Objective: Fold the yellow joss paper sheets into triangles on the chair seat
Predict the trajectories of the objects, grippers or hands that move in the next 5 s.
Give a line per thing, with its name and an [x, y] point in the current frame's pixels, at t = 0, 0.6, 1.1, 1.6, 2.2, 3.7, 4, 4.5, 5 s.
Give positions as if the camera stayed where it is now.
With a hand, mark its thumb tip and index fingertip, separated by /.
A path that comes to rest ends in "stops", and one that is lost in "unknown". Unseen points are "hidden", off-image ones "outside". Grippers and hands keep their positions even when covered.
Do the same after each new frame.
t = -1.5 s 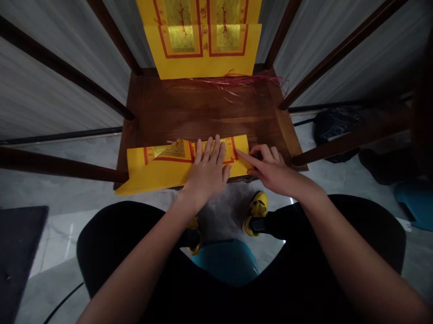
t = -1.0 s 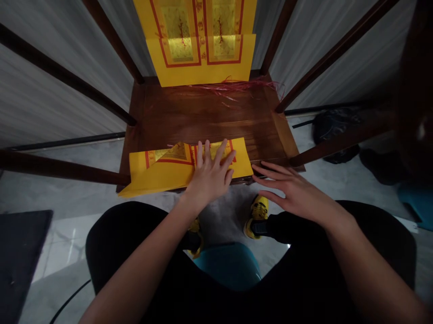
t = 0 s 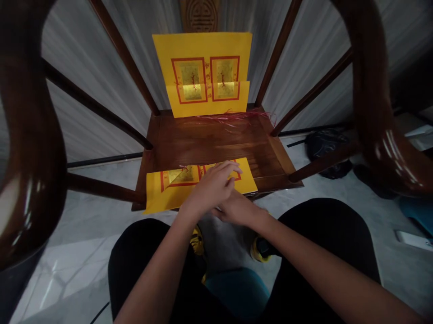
left hand: [232, 178]/[244, 175] [225, 171]/[227, 163] [224, 165]/[225, 167] [214, 174]/[230, 173] [219, 177]/[234, 173] [227, 191]/[234, 176] [234, 188]/[238, 178] [232, 186]/[237, 179] [236, 190]/[243, 183]
right hand: [207, 208]/[200, 201] [244, 169]/[242, 153] [246, 168]/[239, 158] [238, 186]/[232, 184] [240, 191]/[229, 182] [247, 188]/[243, 179] stops

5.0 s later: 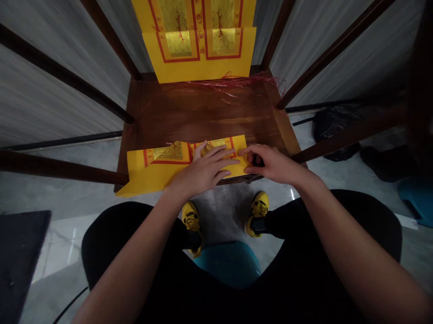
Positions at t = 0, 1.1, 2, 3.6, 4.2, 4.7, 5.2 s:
left hand: [230, 172]/[239, 164] [227, 169]/[238, 155] [206, 165]/[220, 148] [227, 157]/[232, 142] [216, 151]/[218, 141] [207, 151]/[219, 151] [225, 160]/[226, 153]
right hand: [245, 170]/[238, 158] [256, 177]/[242, 174] [224, 163]/[224, 159] [203, 194]/[191, 185] [245, 145]/[241, 130] [236, 158]/[234, 157] [236, 161]/[239, 161]

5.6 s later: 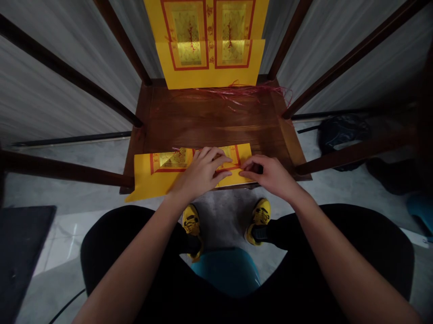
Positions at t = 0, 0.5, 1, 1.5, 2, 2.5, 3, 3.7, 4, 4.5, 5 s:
left hand: [232, 173]/[232, 162] [230, 173]/[235, 162] [231, 174]/[234, 163] [229, 175]/[242, 164] [229, 175]/[240, 162] [227, 176]/[231, 156] [227, 176]/[230, 155] [225, 168]/[230, 157] [216, 160]/[227, 160] [167, 158]/[172, 169] [228, 177]/[241, 172]
right hand: [239, 172]/[242, 171] [238, 175]/[240, 171] [240, 174]/[247, 168] [243, 174]/[247, 168] [247, 176]/[248, 169] [253, 177]/[249, 171] [231, 189]/[230, 158] [242, 175]/[237, 167] [237, 171]/[228, 167] [200, 195]/[193, 174] [206, 194]/[203, 189]

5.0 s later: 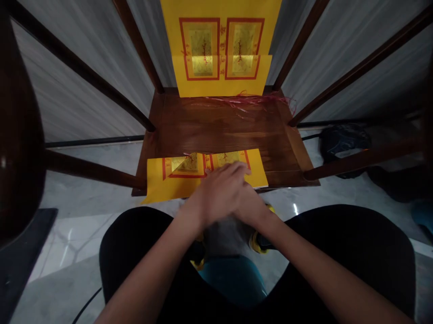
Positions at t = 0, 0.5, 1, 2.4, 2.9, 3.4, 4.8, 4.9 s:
left hand: [240, 180]/[252, 176] [229, 164]/[231, 152] [219, 163]/[238, 163] [237, 181]/[245, 164] [236, 180]/[246, 163] [233, 177]/[244, 162] [231, 169]/[238, 169] [220, 169]/[226, 171]
right hand: [215, 198]/[212, 193] [256, 168]/[247, 153] [257, 175]/[247, 175] [246, 178]/[247, 175] [255, 180]/[248, 172] [262, 183]/[247, 172] [267, 151]/[259, 156] [259, 147]/[247, 155]

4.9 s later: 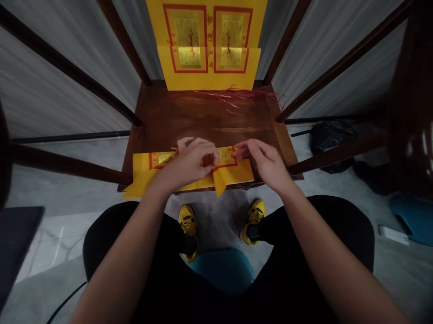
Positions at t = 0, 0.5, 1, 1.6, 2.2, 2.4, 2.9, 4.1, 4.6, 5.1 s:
left hand: [207, 164]/[213, 167] [180, 158]/[204, 165] unknown
right hand: [244, 142]/[233, 150] [198, 189]/[192, 182] [200, 193]/[195, 185] [252, 151]/[246, 145] [238, 168]/[230, 168] [238, 169]/[229, 167] [236, 175]/[230, 167] [236, 177]/[230, 168] [236, 178]/[230, 167] [245, 176]/[241, 157]

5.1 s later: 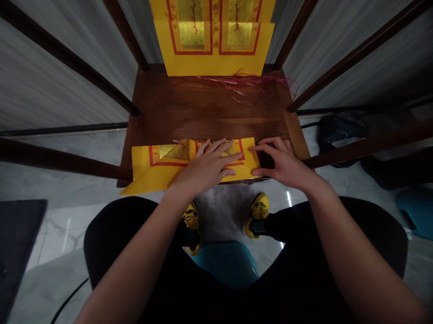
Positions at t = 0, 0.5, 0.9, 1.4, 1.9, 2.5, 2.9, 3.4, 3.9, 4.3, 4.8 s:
left hand: [233, 170]/[243, 155] [243, 175]/[252, 158] [242, 165]/[233, 139] [238, 166]/[239, 162] [213, 158]/[225, 168] [163, 158]/[162, 176] [235, 185]/[255, 188] [218, 156]/[222, 139] [220, 155]/[227, 147] [210, 163]/[232, 157] [213, 165]/[235, 140]
right hand: [253, 171]/[249, 151] [254, 172]/[247, 150] [255, 172]/[252, 151] [255, 165]/[257, 162] [245, 157]/[239, 156] [211, 191]/[198, 169] [212, 192]/[201, 179] [222, 180]/[213, 174] [259, 149]/[250, 141] [240, 169]/[237, 166] [238, 173]/[232, 156]

